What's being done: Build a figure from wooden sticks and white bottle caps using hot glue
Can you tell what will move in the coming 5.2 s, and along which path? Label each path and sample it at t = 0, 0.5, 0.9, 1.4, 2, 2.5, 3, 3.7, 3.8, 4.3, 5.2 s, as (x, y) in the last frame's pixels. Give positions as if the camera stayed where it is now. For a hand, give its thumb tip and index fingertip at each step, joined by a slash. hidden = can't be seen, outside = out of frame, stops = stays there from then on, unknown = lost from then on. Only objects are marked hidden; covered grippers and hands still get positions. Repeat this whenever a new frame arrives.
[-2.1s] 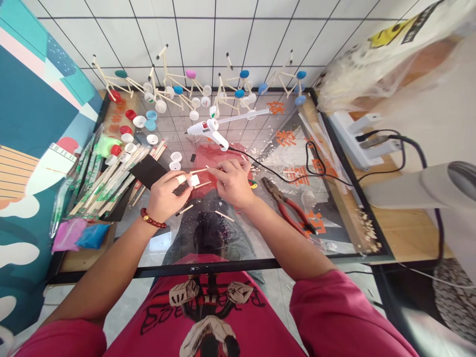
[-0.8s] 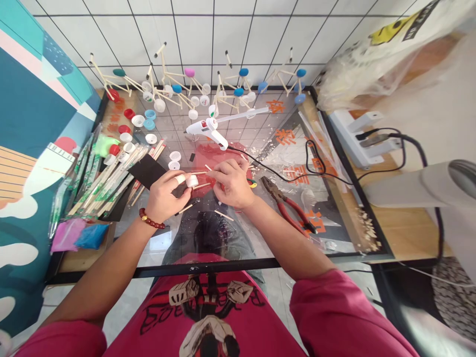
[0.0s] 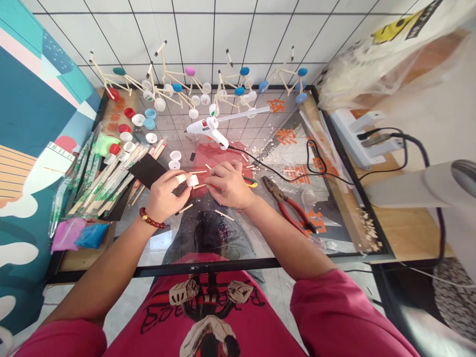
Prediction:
right hand: (208, 185)/(205, 185) (207, 184)/(206, 185) (212, 186)/(205, 183) (210, 187)/(207, 185) (220, 182)/(213, 179) (214, 187)/(207, 168) (209, 188)/(205, 182) (205, 186)/(203, 186) (204, 187)/(203, 186) (204, 186)/(203, 185) (216, 182)/(213, 182)

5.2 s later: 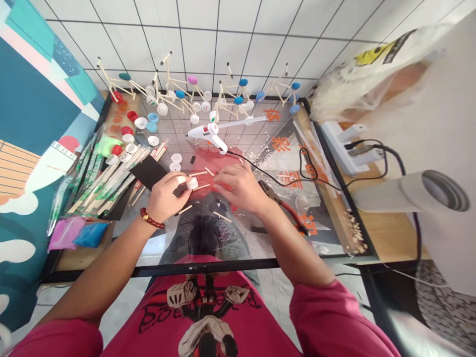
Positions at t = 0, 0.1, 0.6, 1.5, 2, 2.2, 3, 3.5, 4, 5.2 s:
right hand: (216, 184)/(213, 183) (222, 190)/(219, 194) (220, 215)/(224, 219) (212, 170)/(211, 173) (213, 173)/(209, 169) (212, 174)/(210, 169) (211, 176)/(206, 176) (211, 176)/(205, 175) (210, 176)/(205, 174) (218, 166)/(214, 166)

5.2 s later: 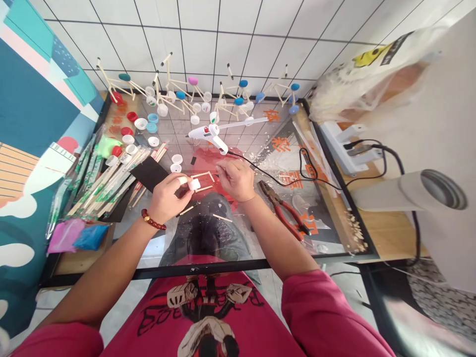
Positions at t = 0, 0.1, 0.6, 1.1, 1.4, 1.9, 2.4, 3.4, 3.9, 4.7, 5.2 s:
left hand: (190, 189)/(193, 183) (190, 189)/(193, 183) (186, 186)/(185, 178) (183, 178)/(186, 177) (186, 179)/(189, 180) (191, 184)/(190, 181) (193, 186)/(191, 182) (184, 188)/(186, 172) (190, 192)/(189, 171) (194, 187)/(189, 178) (192, 186)/(188, 176)
right hand: (218, 168)/(214, 168) (215, 170)/(212, 171) (208, 179)/(204, 164) (203, 190)/(203, 157) (194, 196)/(193, 169) (198, 183)/(193, 178) (201, 176)/(200, 178) (196, 203)/(198, 155) (194, 195)/(196, 159) (213, 165)/(209, 161) (206, 171)/(203, 172)

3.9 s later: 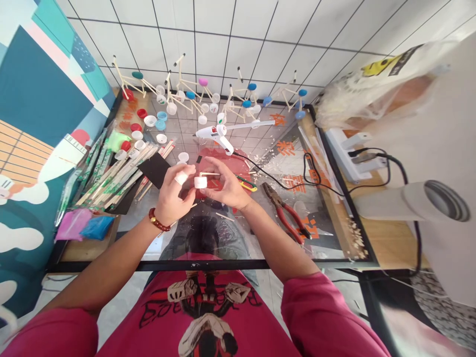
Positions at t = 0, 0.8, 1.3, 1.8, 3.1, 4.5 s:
white bottle cap with two glued sticks: (201, 181) (195, 181) (194, 180) (196, 182) (196, 193) (194, 182)
left hand: (195, 189)/(196, 168) (199, 184)/(195, 175) (198, 183)/(194, 173) (200, 185)/(195, 177) (199, 186)/(202, 184) (197, 189)/(193, 173)
right hand: (200, 192)/(203, 157) (220, 164)/(216, 160) (212, 169)/(209, 170) (212, 172)/(208, 169) (206, 178)/(205, 179) (213, 171)/(209, 169)

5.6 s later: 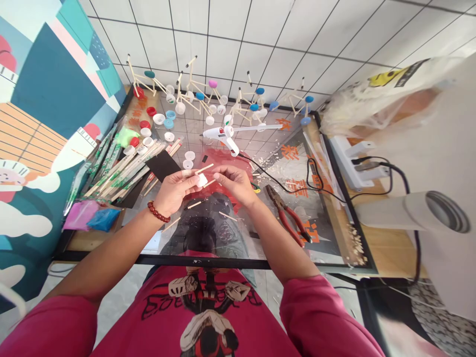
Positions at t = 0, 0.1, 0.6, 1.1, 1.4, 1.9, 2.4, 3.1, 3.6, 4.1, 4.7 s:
left hand: (202, 178)/(201, 174) (203, 179)/(202, 175) (206, 182)/(204, 177) (206, 185)/(201, 171) (207, 188)/(201, 169) (207, 187)/(202, 169) (205, 184)/(200, 169) (201, 179)/(201, 173) (205, 178)/(207, 177) stops

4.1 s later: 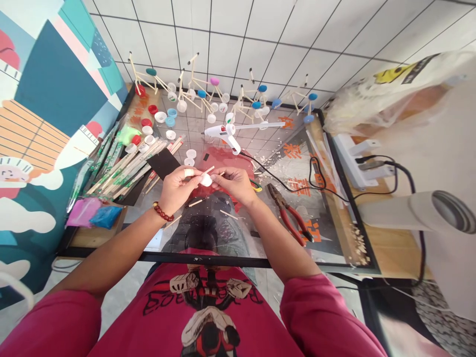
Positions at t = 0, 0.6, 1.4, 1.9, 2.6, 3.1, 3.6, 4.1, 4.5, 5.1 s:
left hand: (204, 178)/(203, 175) (206, 178)/(204, 168) (202, 174)/(201, 170) (207, 182)/(210, 174) (198, 170)/(201, 167) (207, 179)/(209, 184) (205, 177)/(208, 174) (201, 173)/(204, 171) (204, 175)/(209, 173) (205, 176)/(209, 175)
right hand: (210, 176)/(210, 177) (211, 175)/(212, 176) (222, 166)/(217, 170) (216, 170)/(215, 175) (215, 179)/(215, 171) (218, 171)/(220, 170) (221, 167)/(220, 168) (219, 166)/(219, 167) (213, 172)/(214, 175) (215, 172)/(216, 177)

